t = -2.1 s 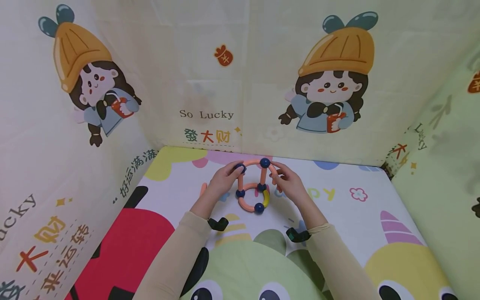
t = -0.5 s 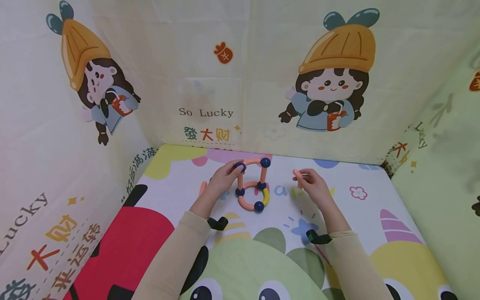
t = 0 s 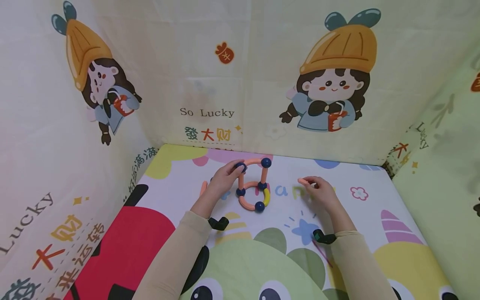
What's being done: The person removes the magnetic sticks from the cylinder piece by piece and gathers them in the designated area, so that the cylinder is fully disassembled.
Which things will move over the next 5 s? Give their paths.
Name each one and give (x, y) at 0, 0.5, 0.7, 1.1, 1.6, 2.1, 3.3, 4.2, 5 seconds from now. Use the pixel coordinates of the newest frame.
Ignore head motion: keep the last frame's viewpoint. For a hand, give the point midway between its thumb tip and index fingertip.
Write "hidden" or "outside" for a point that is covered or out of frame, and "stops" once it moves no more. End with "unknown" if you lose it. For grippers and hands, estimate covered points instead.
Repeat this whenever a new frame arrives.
right hand: (304, 182) (304, 187) (305, 185) (299, 172) (275, 161) (263, 160) (264, 160) (264, 160) (272, 159)

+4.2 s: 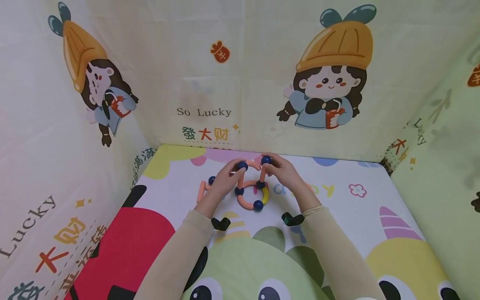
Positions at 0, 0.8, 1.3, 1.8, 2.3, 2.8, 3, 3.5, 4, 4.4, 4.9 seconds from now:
dark blue magnetic ball: (266, 161) (272, 160) (302, 168) (314, 180) stops
right hand: (262, 159) (270, 158) (301, 165) (314, 179) (314, 182) (314, 179) (314, 175) (288, 170) (265, 171) (261, 174) (260, 174)

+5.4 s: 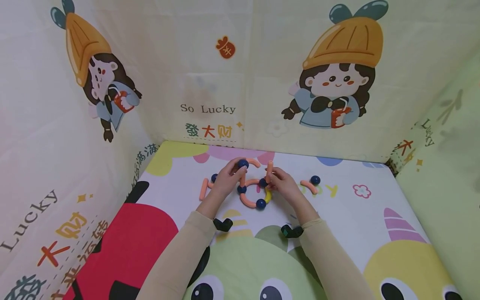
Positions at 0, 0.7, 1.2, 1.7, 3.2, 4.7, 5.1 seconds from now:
straight pink magnetic stick: (269, 170) (304, 172) (327, 183) (323, 188) hidden (320, 186) (320, 186)
right hand: (267, 172) (307, 172) (330, 180) (327, 185) (289, 167) (251, 161) (254, 161)

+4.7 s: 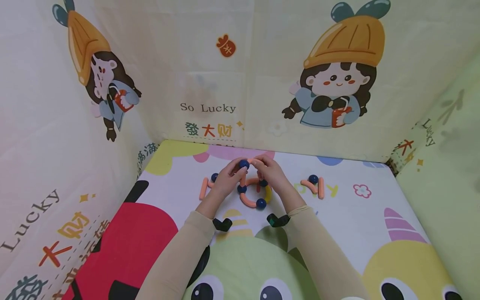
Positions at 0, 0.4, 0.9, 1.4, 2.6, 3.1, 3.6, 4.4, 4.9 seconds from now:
curved pink magnetic stick: (257, 162) (259, 161) (269, 165) (285, 170) (304, 191) stops
left hand: (246, 163) (248, 165) (246, 163) (245, 163) (245, 178) stops
right hand: (252, 161) (254, 161) (265, 165) (285, 169) (305, 189) (306, 190) (302, 184) (254, 165) (242, 164)

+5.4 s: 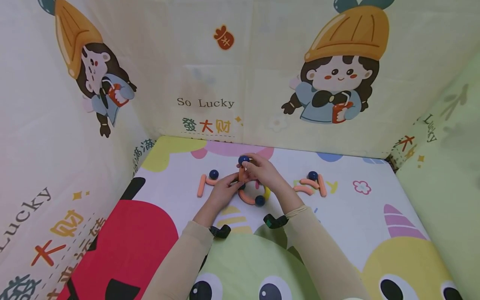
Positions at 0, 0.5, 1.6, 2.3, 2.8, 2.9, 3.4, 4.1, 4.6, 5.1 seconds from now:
dark blue magnetic ball: (244, 161) (259, 160) (329, 178) stops
right hand: (241, 160) (257, 159) (331, 176) (333, 180) (324, 170) (314, 168) (259, 169) (240, 173) (240, 172) (249, 167)

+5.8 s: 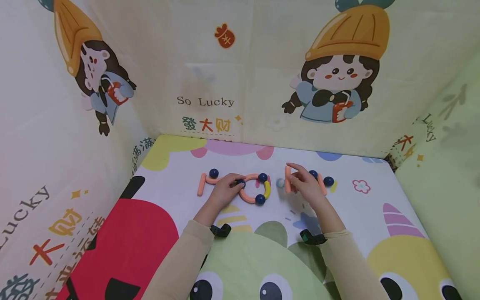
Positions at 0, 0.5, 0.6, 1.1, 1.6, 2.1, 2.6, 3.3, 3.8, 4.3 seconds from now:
straight pink magnetic stick: (287, 179) (329, 187) (332, 189) (335, 195) stops
right hand: (289, 170) (332, 178) (336, 180) (338, 186) (336, 187) (336, 188) (340, 180) (268, 195) (257, 202) (258, 201)

